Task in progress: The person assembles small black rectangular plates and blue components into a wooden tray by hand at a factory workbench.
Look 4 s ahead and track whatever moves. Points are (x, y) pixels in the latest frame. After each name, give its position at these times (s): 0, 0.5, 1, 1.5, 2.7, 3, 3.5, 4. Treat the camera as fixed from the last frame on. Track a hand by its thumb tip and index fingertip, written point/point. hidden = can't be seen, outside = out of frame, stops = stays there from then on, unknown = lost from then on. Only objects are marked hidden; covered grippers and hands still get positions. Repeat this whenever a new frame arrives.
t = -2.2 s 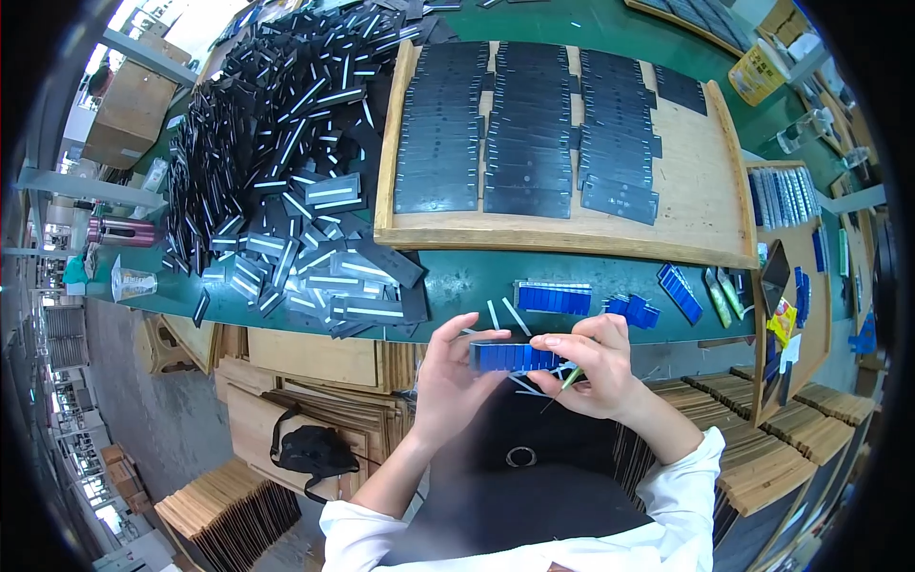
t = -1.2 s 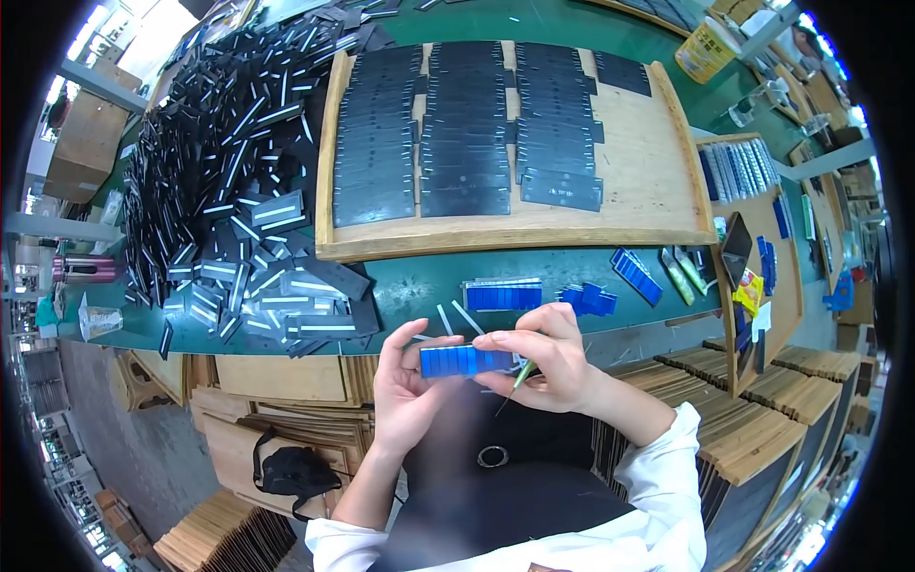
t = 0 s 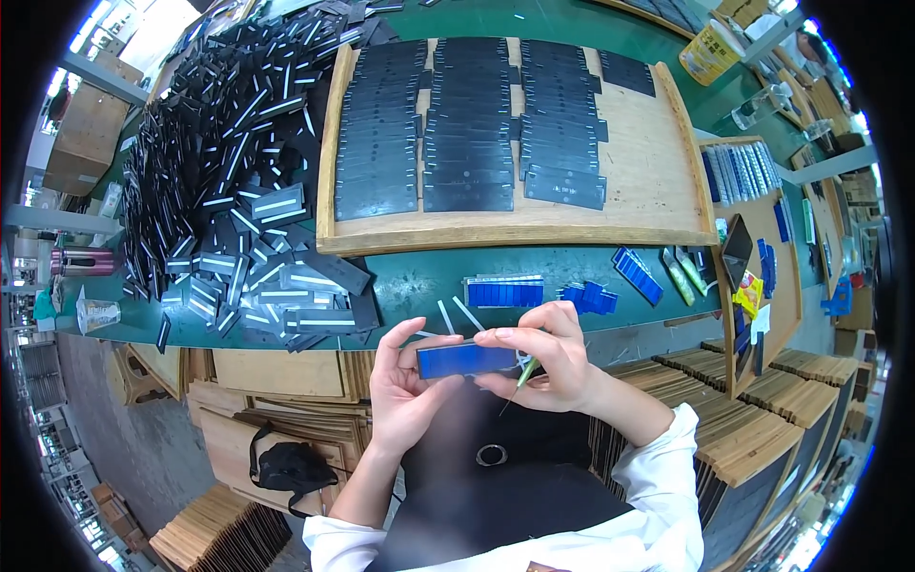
green-handled knife: (525, 375) (551, 340) (559, 346) (559, 335) (668, 116) (660, 115) (670, 169) (523, 322)
black rectangular plate: (460, 356) (462, 364) (468, 355) (465, 356) (638, 84) (628, 84) stops
black rectangular plate: (323, 322) (323, 322) (323, 322) (323, 322) hidden hidden (322, 323) (402, 331)
left hand: (459, 381)/(418, 317) (461, 391)/(423, 330) (427, 354)/(437, 342) (485, 380)/(454, 310) (384, 316)/(365, 287) (364, 326)/(351, 305) (343, 326)/(330, 302) (396, 357)/(406, 343)
right hand: (484, 375)/(498, 328) (502, 356)/(515, 348) (507, 358)/(515, 350) (506, 348)/(510, 348) (659, 112)/(659, 101) (651, 107)/(648, 96) (663, 176)/(653, 159) (522, 329)/(505, 307)

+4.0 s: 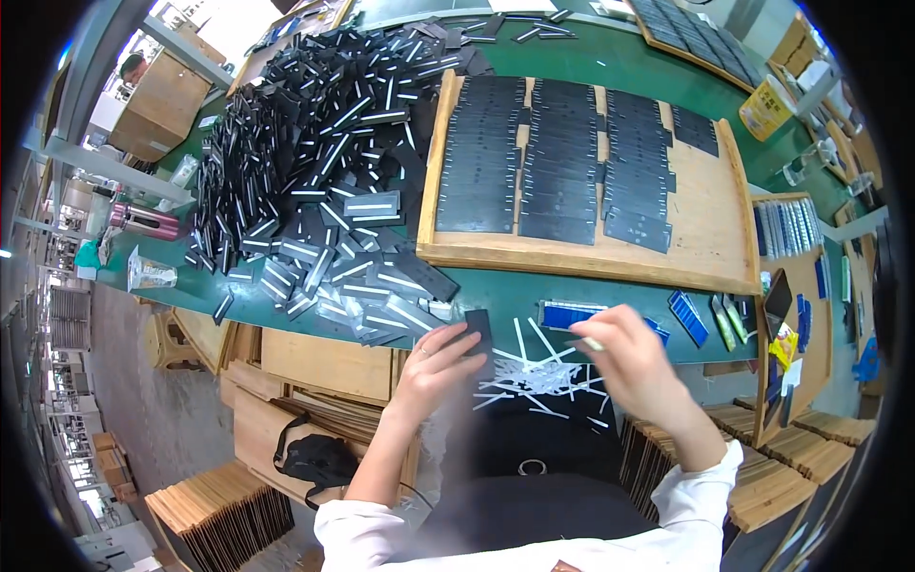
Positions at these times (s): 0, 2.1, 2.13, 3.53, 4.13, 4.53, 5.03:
green-handled knife: (592, 343) hidden hidden (583, 385) (585, 387) (585, 361) (616, 364)
black rectangular plate: (479, 340) (515, 354) (517, 354) (524, 363) (534, 359) (535, 371) (543, 362)
blue solar cell strip: hidden (593, 348) (593, 350) (532, 366) (537, 366) (533, 374) (542, 366)
left hand: (463, 366)/(477, 354) (512, 373)/(490, 324) (515, 375)/(493, 324) (529, 386)/(504, 327) unknown
right hand: (589, 350)/(580, 328) (585, 363)/(582, 360) (582, 365)/(582, 364) (548, 384)/(570, 344) (550, 384)/(573, 344) (544, 371)/(570, 321) (572, 367)/(576, 360)

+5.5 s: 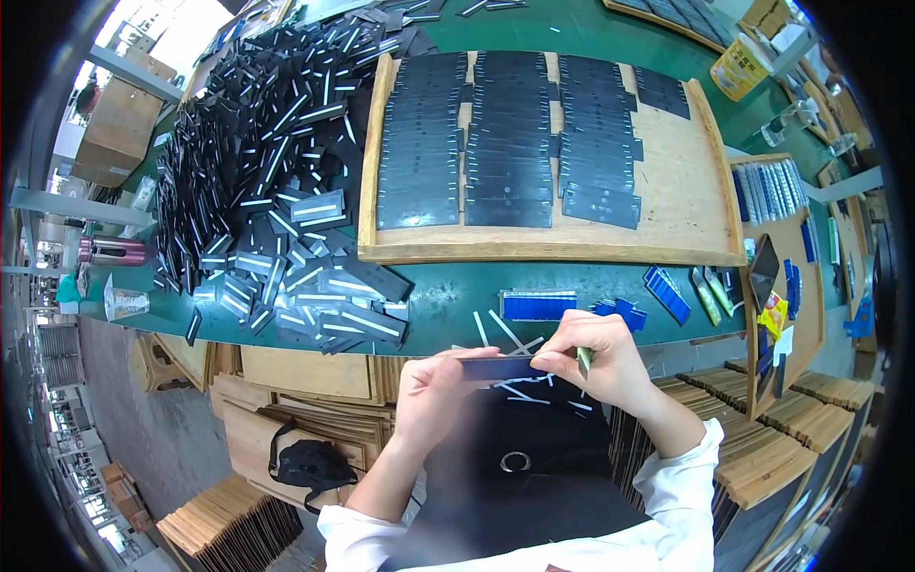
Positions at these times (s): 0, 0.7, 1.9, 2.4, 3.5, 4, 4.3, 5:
green-handled knife: (583, 362) (586, 342) (694, 135) (719, 149) (532, 366) (527, 390) (573, 338) (567, 356)
black rectangular plate: (500, 366) (504, 362) (660, 112) stops
black rectangular plate: (372, 323) (372, 323) (372, 323) (394, 324) (472, 386) (452, 343) (463, 344) (482, 351)
blue solar cell strip: hidden hidden hidden hidden hidden hidden (539, 308) (564, 336)
left hand: (459, 362)/(487, 348) (498, 379)/(484, 307) (372, 350)/(380, 323) (388, 348)/(400, 320) (464, 400)/(450, 337) (450, 363)/(433, 319) (456, 364)/(438, 322) (478, 369)/(453, 322)
right hand: (539, 363)/(541, 358) (546, 352)/(540, 353) (693, 132)/(687, 121) (700, 137)/(703, 117) (497, 381)/(503, 350) (519, 390)/(525, 365) (558, 327)/(559, 306) (560, 351)/(552, 349)

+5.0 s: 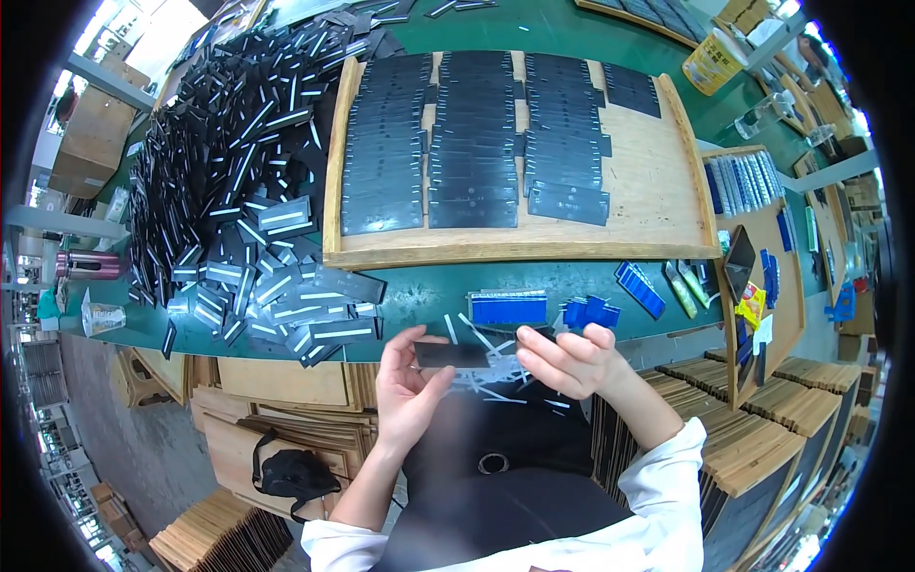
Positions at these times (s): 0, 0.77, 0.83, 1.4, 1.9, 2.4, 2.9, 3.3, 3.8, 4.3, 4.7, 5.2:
green-handled knife: (540, 357) (532, 383) (534, 383) (529, 381) (531, 383) (535, 382) (530, 353) (565, 358) (563, 363) (567, 344) (561, 340) (642, 223)
black rectangular plate: (452, 355) (467, 366) (467, 366) (463, 364) (465, 365) (465, 365) (470, 379) (478, 370) (473, 371) (487, 363) (512, 333) (463, 324)
blue solar cell strip: (536, 336) (477, 367) (477, 367) (473, 365) (473, 366) (473, 368) (472, 380) (479, 373) (475, 374) (489, 365) hidden hidden
left hand: (451, 373)/(423, 326) (471, 383)/(441, 334) (471, 382)/(441, 334) (463, 383)/(433, 330) (463, 383)/(434, 330) (463, 386)/(433, 332) (470, 401)/(436, 349) (448, 382)/(421, 340) (458, 373)/(472, 365) (479, 383)/(481, 326) (489, 357)/(500, 324) (497, 314)/(503, 278)
right hand: (532, 352)/(523, 350) (507, 375)/(508, 351) (508, 375)/(509, 352) (495, 382)/(506, 341) (494, 383)/(508, 343) (495, 382)/(512, 344) (490, 374)/(512, 324) (516, 371)/(520, 365) (509, 372)/(518, 366) (524, 356)/(519, 355) (521, 376)/(521, 347) (533, 335)/(536, 321)

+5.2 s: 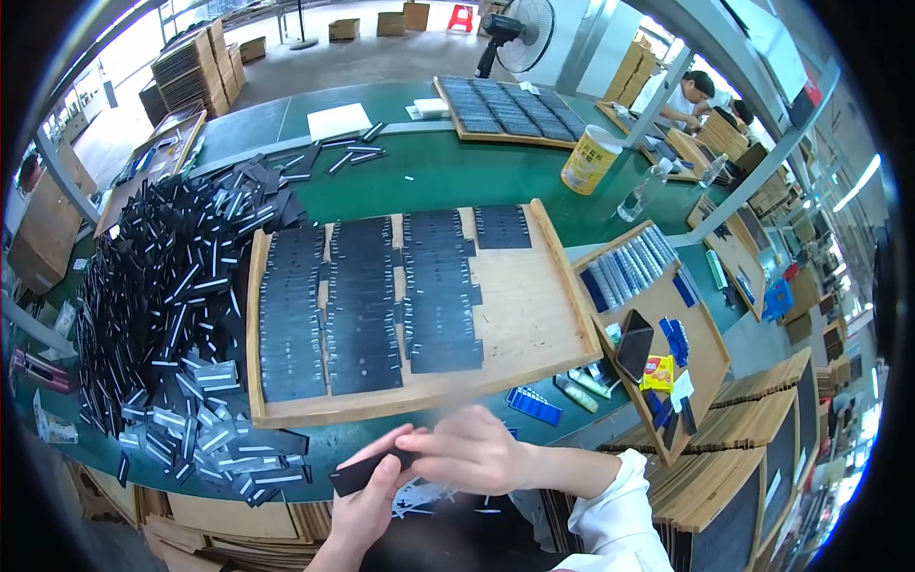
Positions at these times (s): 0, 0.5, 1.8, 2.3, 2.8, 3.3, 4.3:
green-handled knife: (514, 356) (551, 265) (546, 509) (472, 487) (407, 477) (418, 497) (453, 470)
black rectangular plate: (373, 468) (506, 248) stops
black rectangular plate: (277, 473) (277, 473) (277, 473) (285, 477) (330, 492) (375, 516) (373, 491)
left hand: (393, 461)/(398, 429) outside unknown
right hand: (428, 471)/(424, 462) (535, 263)/(537, 253) (538, 541)/(506, 493) (447, 489)/(425, 484) (393, 491)/(384, 478) (396, 513)/(393, 492) (437, 462)/(430, 448)

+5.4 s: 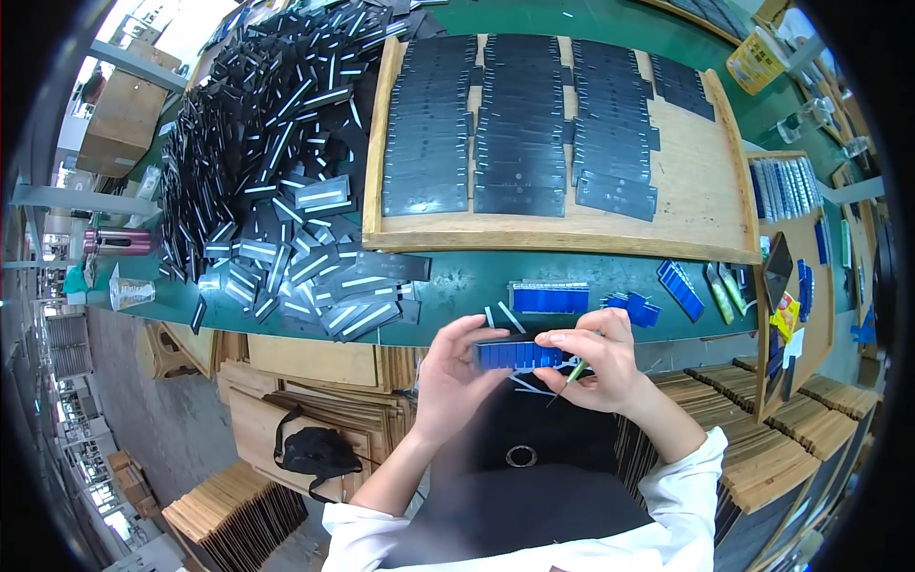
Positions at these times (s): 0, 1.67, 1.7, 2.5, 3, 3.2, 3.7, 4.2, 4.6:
green-handled knife: (575, 373) (572, 377) (572, 377) (598, 349) (607, 356) (601, 357) (598, 335) (600, 340) (719, 137)
black rectangular plate: (505, 353) (521, 352) (521, 352) (519, 365) (519, 362) (508, 365) (558, 345) (545, 329) (686, 105)
blue solar cell strip: (519, 355) (513, 357) (513, 357) (513, 368) (517, 362) (506, 364) (545, 346) hidden hidden
left hand: (507, 371)/(482, 316) (500, 376)/(473, 314) (500, 376)/(473, 315) (504, 390)/(482, 331) (484, 357)/(499, 347) (526, 369)/(532, 358) (526, 364)/(540, 325) (507, 347)/(480, 297) (401, 315)/(386, 286)
right hand: (545, 370)/(549, 339) (530, 373)/(554, 331) (530, 373)/(554, 331) (551, 362)/(558, 356) (555, 362)/(559, 354) (554, 360)/(553, 357) (551, 346)/(552, 345) (564, 329)/(569, 317) (707, 128)/(711, 120)

